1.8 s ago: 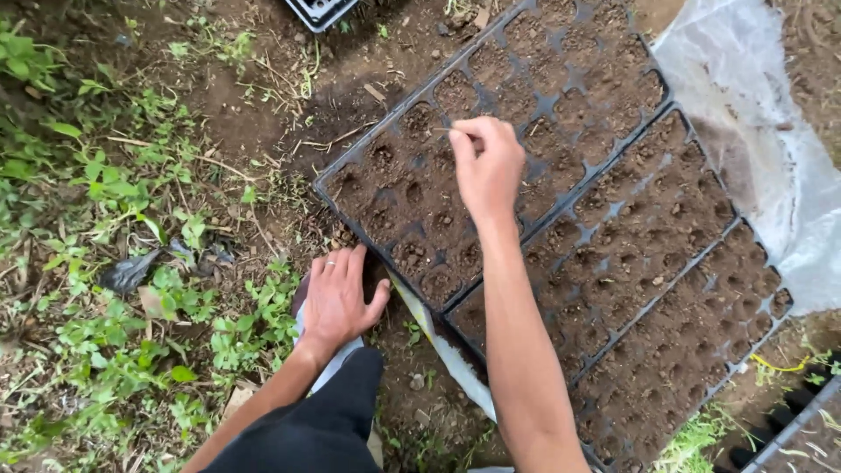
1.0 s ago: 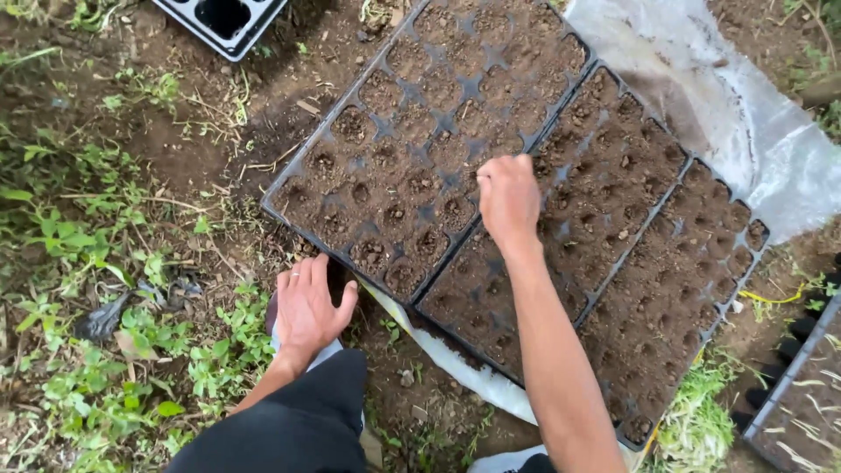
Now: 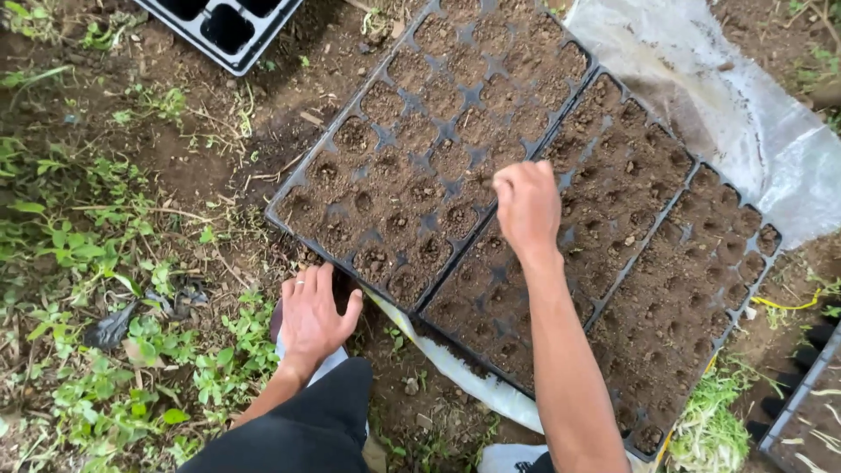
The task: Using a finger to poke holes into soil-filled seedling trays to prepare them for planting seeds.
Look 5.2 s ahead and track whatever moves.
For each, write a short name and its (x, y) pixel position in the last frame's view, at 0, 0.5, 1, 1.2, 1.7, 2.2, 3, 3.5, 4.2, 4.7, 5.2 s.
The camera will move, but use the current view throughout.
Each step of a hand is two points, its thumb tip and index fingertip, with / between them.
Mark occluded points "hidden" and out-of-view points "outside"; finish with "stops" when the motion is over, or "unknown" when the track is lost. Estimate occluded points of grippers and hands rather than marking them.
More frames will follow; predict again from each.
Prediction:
small wooden stick: hidden hidden hidden hidden (457, 153) (441, 162) (406, 131) (409, 129) (413, 125) (411, 114) (408, 101)
right hand: (501, 176)/(495, 187) (486, 195)/(486, 195) (452, 154)/(449, 161) (455, 151)/(450, 154) (461, 156)/(462, 157) (449, 159)/(449, 167) (415, 133)/(413, 138) (420, 138)/(420, 136) (423, 118)/(419, 124) (422, 134)/(423, 136) (415, 127)/(415, 137)

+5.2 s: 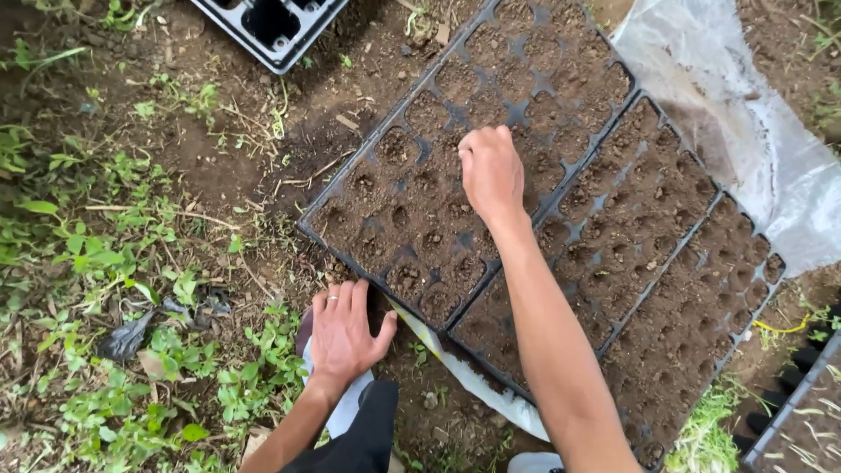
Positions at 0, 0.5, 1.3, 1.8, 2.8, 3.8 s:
small wooden stick: (464, 121) (465, 108) (443, 113) (430, 116) hidden (460, 114)
right hand: (465, 146)/(463, 155) (478, 111)/(473, 116) (447, 99)/(435, 113) (443, 113)/(433, 112) (452, 116)/(439, 144) (472, 113)/(462, 117)

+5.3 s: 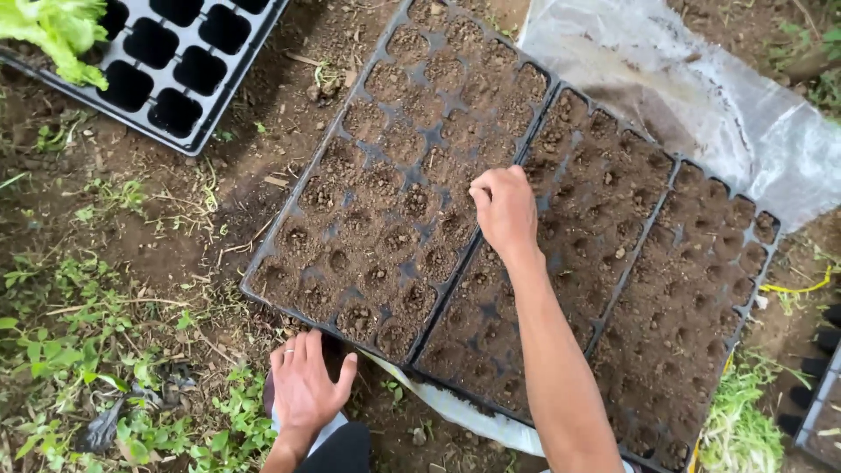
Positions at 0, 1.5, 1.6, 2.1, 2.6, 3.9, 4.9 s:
small wooden stick: (467, 192) (436, 163) (447, 156) (432, 170) (438, 171) (407, 133) (397, 144)
right hand: (475, 187)/(474, 196) (443, 157)/(449, 177) (454, 151)/(454, 160) (442, 159)/(444, 185) (450, 158)/(457, 187) (414, 123)/(415, 135) (413, 133)/(413, 166)

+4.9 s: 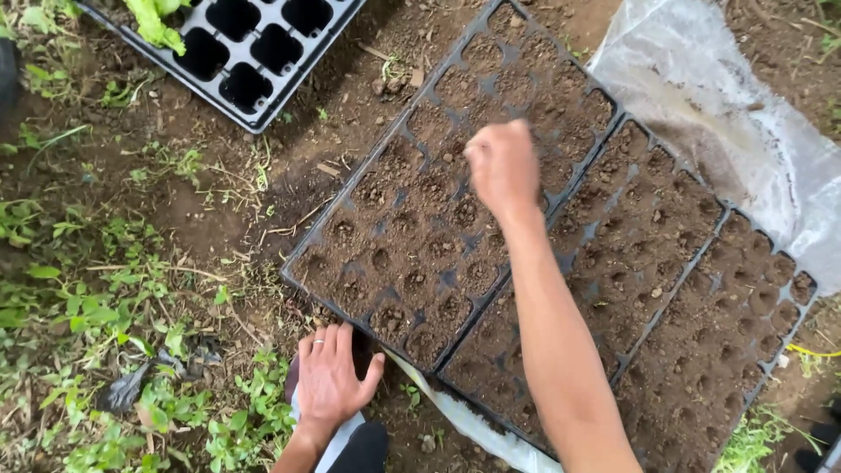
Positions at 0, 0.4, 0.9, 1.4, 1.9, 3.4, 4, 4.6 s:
small wooden stick: (462, 152) (457, 155) (464, 149) (442, 137) (420, 124) (499, 145) (557, 169) (550, 171)
right hand: (481, 143)/(479, 177) (465, 149)/(467, 164) (471, 136)/(469, 159) (447, 105)/(445, 115) (425, 115)/(425, 126) (513, 145)/(511, 142) (567, 162)/(563, 177) (562, 168)/(559, 176)

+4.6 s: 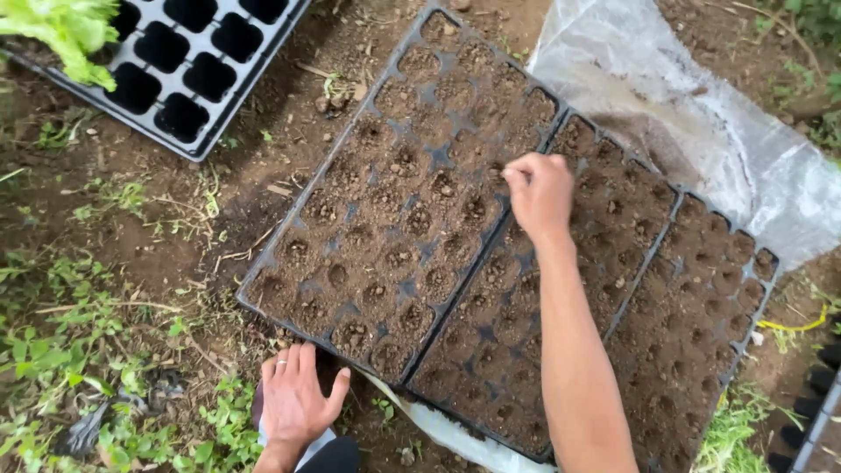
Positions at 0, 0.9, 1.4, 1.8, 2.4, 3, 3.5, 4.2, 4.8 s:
small wooden stick: (497, 172) (499, 176) (498, 177) (505, 170) (492, 139) (466, 149) (466, 154) (464, 147) (466, 144)
right hand: (507, 168)/(506, 176) (513, 168)/(508, 174) (509, 171)/(510, 186) (518, 163)/(515, 179) (501, 131)/(501, 140) (477, 141)/(473, 155) (474, 145)/(476, 160) (479, 138)/(474, 155) (489, 133)/(485, 163)

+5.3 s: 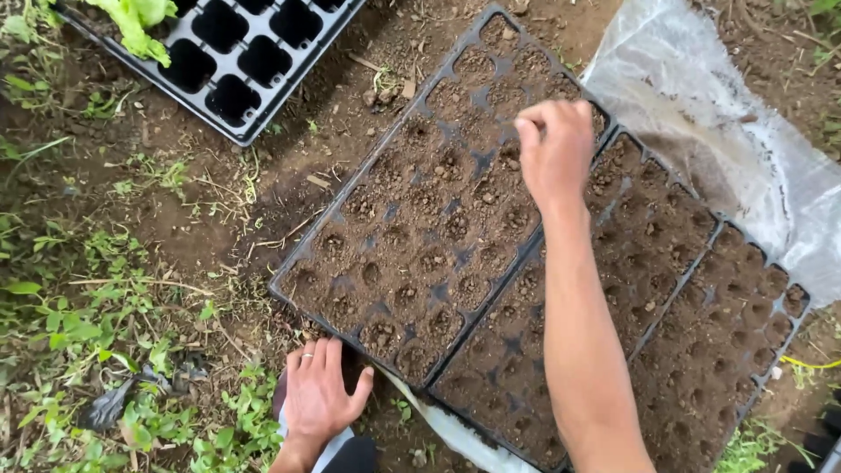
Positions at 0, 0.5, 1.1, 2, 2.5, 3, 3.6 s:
small wooden stick: (509, 125) (479, 132) (474, 132) (480, 129) (483, 130) hidden hidden
right hand: (522, 116)/(518, 125) (484, 124)/(486, 138) (482, 126)/(483, 138) (490, 121)/(490, 135) (494, 121)/(493, 135) (469, 84)/(462, 101) (467, 93)/(460, 121)

